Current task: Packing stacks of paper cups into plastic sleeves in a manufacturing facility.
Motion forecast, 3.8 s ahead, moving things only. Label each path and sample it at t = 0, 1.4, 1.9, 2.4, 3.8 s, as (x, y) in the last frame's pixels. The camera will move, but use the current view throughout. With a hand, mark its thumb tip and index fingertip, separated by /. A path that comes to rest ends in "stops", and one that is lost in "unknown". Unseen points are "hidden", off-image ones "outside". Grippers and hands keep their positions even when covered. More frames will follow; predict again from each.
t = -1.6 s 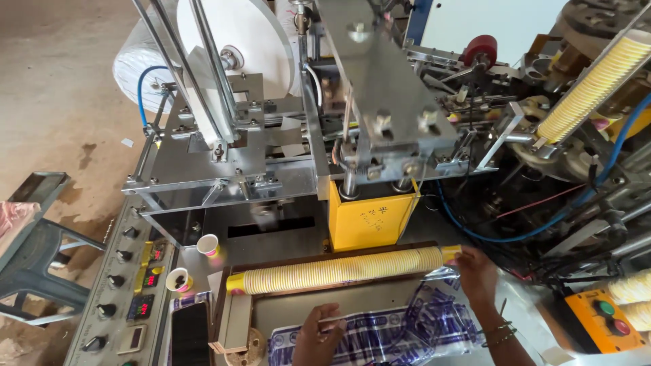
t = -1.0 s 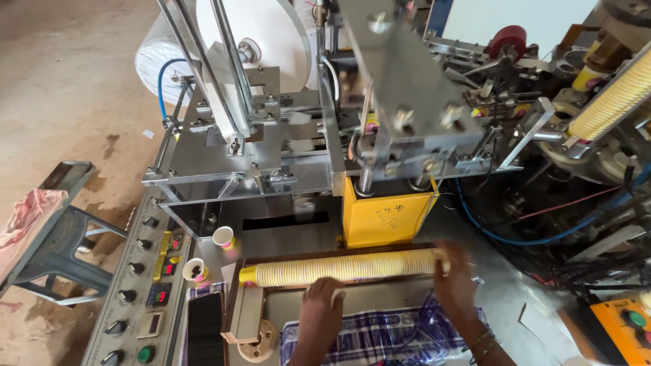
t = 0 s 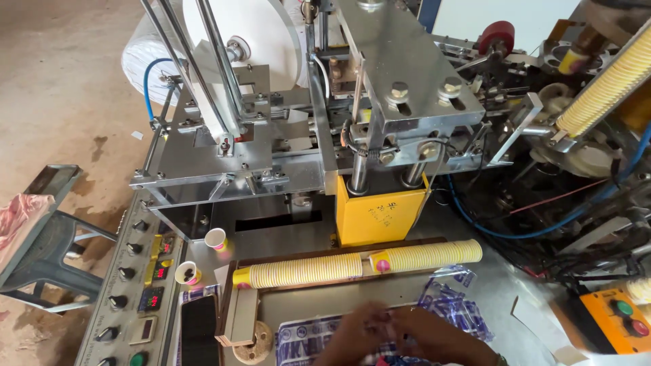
clear plastic sleeve with purple print: (437, 303) outside outside outside outside
left hand: (379, 328)/(378, 308) (346, 353)/(341, 364) (345, 348)/(339, 365) (344, 350)/(337, 360) (336, 333)/(335, 324)
right hand: (395, 351)/(395, 336) (358, 343)/(369, 346) (354, 341)/(363, 342) (353, 347)/(360, 345) outside/(360, 363)

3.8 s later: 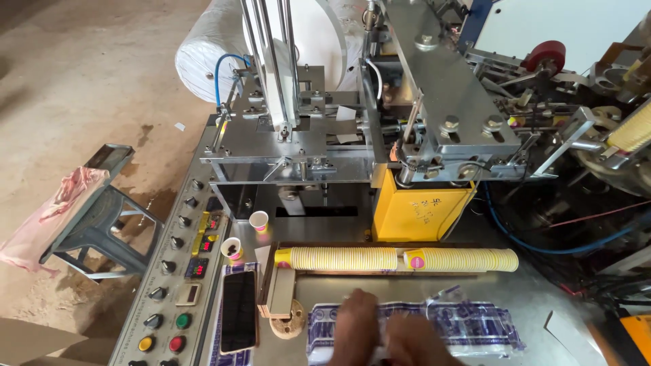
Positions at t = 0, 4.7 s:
stack of yellow paper cups: (337, 258) (404, 345)
clear plastic sleeve with purple print: (392, 320) outside
left hand: (372, 311)/(373, 303) outside/(413, 361)

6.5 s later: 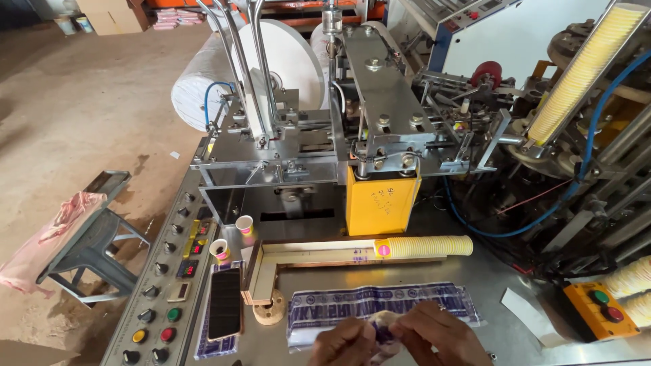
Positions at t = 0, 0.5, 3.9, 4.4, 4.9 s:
stack of yellow paper cups: (423, 247) (423, 247) (423, 247) (423, 247) (320, 217)
stack of yellow paper cups: (582, 77) (582, 77) outside (417, 222) (398, 234)
right hand: (402, 333)/(400, 322) (384, 327)/(389, 338) (542, 65)/(579, 27) (389, 241)/(406, 231) (421, 242)/(421, 227)

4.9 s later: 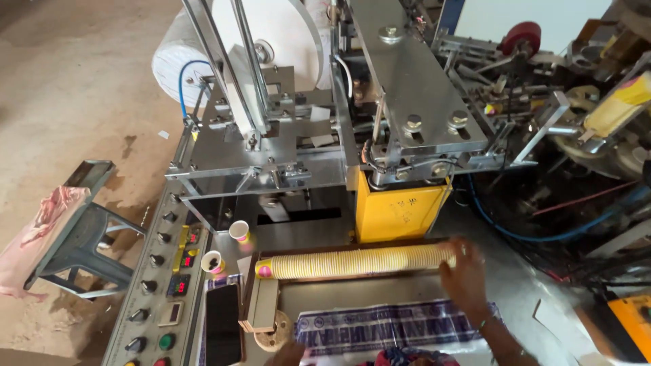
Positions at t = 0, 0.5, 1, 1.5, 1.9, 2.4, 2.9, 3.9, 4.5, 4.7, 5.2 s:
stack of yellow paper cups: (412, 258) (415, 257) (424, 257) (431, 256) stops
clear plastic sleeve with purple print: (392, 325) (392, 325) (392, 325) (393, 323) (393, 327) (375, 330) (383, 320) (382, 337) (369, 327) (370, 324) (366, 322)
left hand: (317, 351)/(312, 338) (373, 265)/(369, 253) (373, 271)/(371, 253) (382, 303)/(377, 305) (368, 339)/(357, 332) (306, 341)/(304, 330) (352, 339)/(345, 352) (366, 356)/(360, 357) (365, 347)/(345, 361) (373, 343)/(352, 359) (348, 324)/(348, 328)
right hand: (439, 264)/(439, 247) (388, 274)/(387, 248) (396, 273)/(399, 243) (410, 318)/(409, 302) (426, 315)/(429, 309) (452, 307)/(451, 295) (423, 346)/(421, 324) (372, 337)/(364, 310) (365, 335)/(378, 319) (379, 335)/(387, 325) (366, 358)/(372, 354)

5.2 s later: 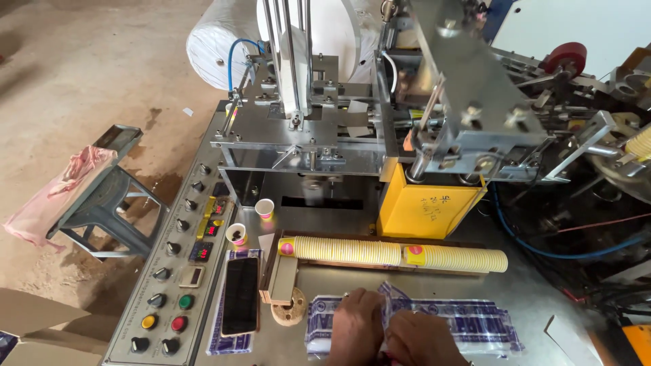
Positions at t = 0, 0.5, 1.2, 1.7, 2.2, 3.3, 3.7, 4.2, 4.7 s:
stack of yellow paper cups: (340, 250) (340, 250) (373, 277) (415, 325) outside outside outside outside outside
clear plastic sleeve with purple print: (393, 305) (360, 295) (347, 277) (371, 263) (416, 261) (390, 355) outside outside outside
left hand: (378, 302)/(377, 305) (332, 273)/(336, 271) (336, 261)/(335, 259) (359, 224)/(360, 214) (432, 354)/(435, 350) outside outside outside outside
right hand: (391, 336)/(398, 334) (385, 307)/(394, 301) (402, 313)/(408, 293) (418, 324)/(401, 261) (468, 350)/(432, 319) outside/(479, 365) outside outside outside

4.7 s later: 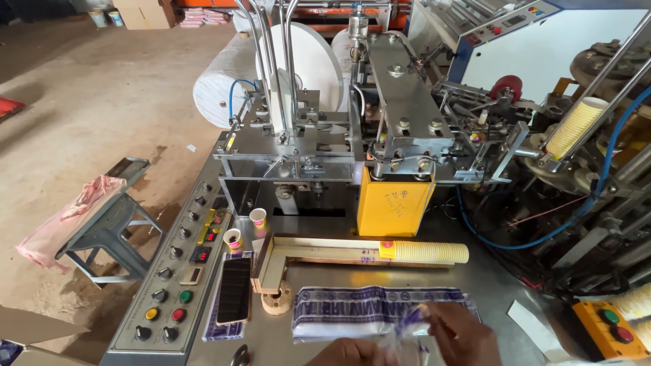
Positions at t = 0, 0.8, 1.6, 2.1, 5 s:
stack of yellow paper cups: (404, 351) (386, 337) (374, 342) (376, 342) hidden
stack of yellow paper cups: (576, 127) (576, 127) (576, 127) (576, 127) (575, 105)
clear plastic sleeve with purple print: (407, 338) (388, 332) (374, 342) (377, 339) hidden
left hand: (371, 349)/(384, 339) (385, 336)/(389, 314) (365, 331)/(374, 330) (378, 331)/(380, 335) unknown
right hand: (428, 317)/(426, 305) (399, 315)/(396, 306) (393, 334)/(392, 326) (383, 338)/(383, 329) (542, 114)/(604, 98)

